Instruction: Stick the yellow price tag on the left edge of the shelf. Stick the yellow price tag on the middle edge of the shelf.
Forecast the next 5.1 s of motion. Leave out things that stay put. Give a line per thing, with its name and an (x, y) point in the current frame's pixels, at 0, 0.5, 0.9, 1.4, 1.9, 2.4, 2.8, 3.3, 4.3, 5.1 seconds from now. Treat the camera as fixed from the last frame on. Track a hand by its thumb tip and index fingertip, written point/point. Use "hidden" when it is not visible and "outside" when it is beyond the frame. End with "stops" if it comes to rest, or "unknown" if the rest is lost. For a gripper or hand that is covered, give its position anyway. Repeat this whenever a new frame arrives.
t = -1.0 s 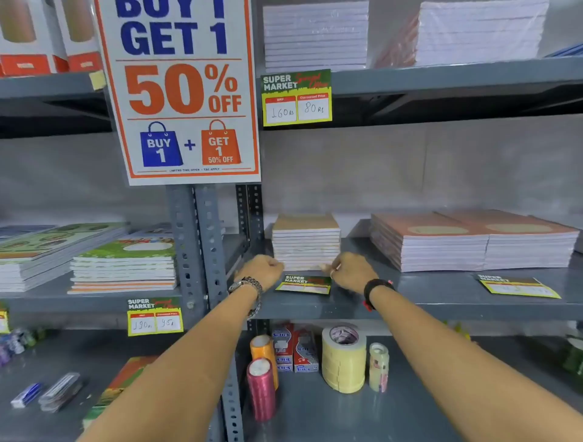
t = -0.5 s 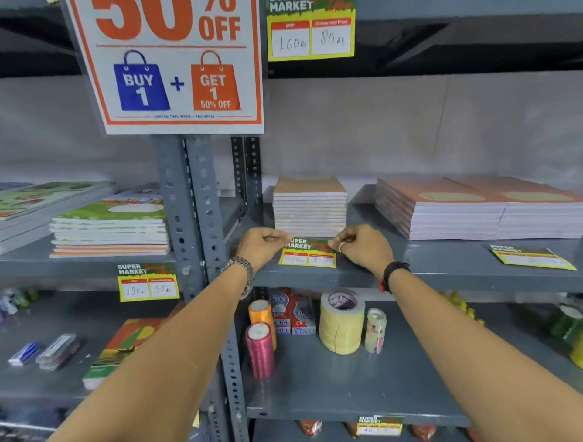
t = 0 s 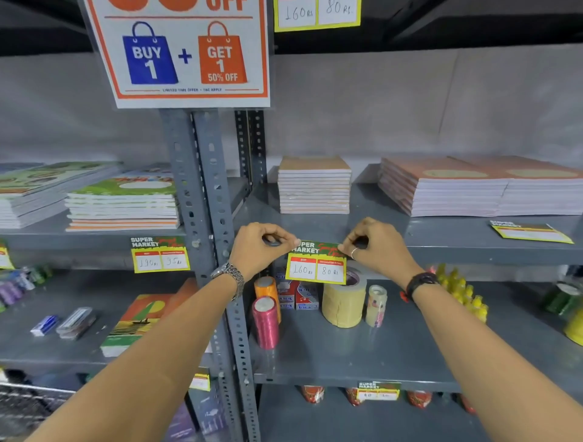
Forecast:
yellow price tag (160/80): (316, 263) (317, 265) (317, 266) (318, 265) (318, 264) (291, 263) stops
yellow price tag (246/164): (530, 231) (530, 231) (530, 231) (530, 231) (530, 231) (530, 231) (526, 231) (532, 233) (546, 267) (540, 265)
left hand: (299, 241)/(295, 240) (299, 244)/(292, 245) (313, 242)/(310, 231) (301, 243)/(302, 235) (305, 246)/(302, 237) (408, 243)/(400, 230) (518, 215)/(493, 220) (519, 212)/(510, 220) (551, 251)/(536, 240) (534, 246)/(525, 239)
right hand: (340, 247)/(344, 248) (340, 247)/(346, 250) (311, 245)/(338, 229) (341, 253)/(339, 230) (322, 247)/(338, 231) (441, 257)/(436, 237) (573, 221)/(565, 217) (555, 219)/(558, 220) (560, 253)/(554, 234) (566, 265)/(556, 235)

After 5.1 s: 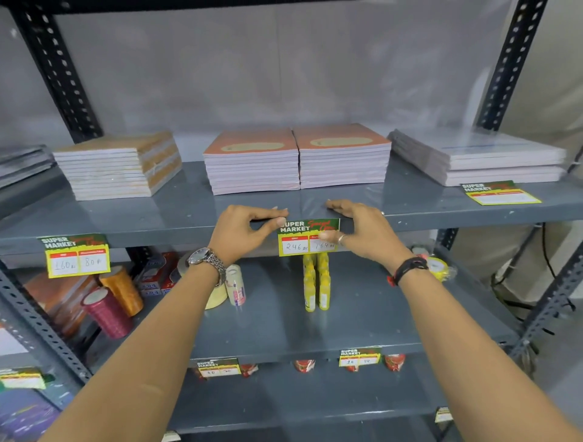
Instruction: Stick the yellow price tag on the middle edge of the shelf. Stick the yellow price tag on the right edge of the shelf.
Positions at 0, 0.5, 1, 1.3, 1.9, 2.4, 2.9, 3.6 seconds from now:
yellow price tag (200/100): (499, 192) (499, 192) (499, 192) (481, 193) (476, 197) (519, 227) (515, 228) (504, 227)
left hand: (286, 220)/(287, 212) (302, 220)/(291, 216) (434, 193)/(412, 190) (479, 180)/(460, 192) (495, 174)/(464, 187) (531, 209)/(512, 216) (526, 209)/(507, 216) (529, 209)/(520, 193)
right hand: (320, 236)/(327, 205) (315, 219)/(327, 204) (452, 193)/(459, 178) (526, 178)/(528, 180) (518, 175)/(527, 190) (569, 203)/(571, 207) (568, 207)/(571, 211) (546, 208)/(546, 193)

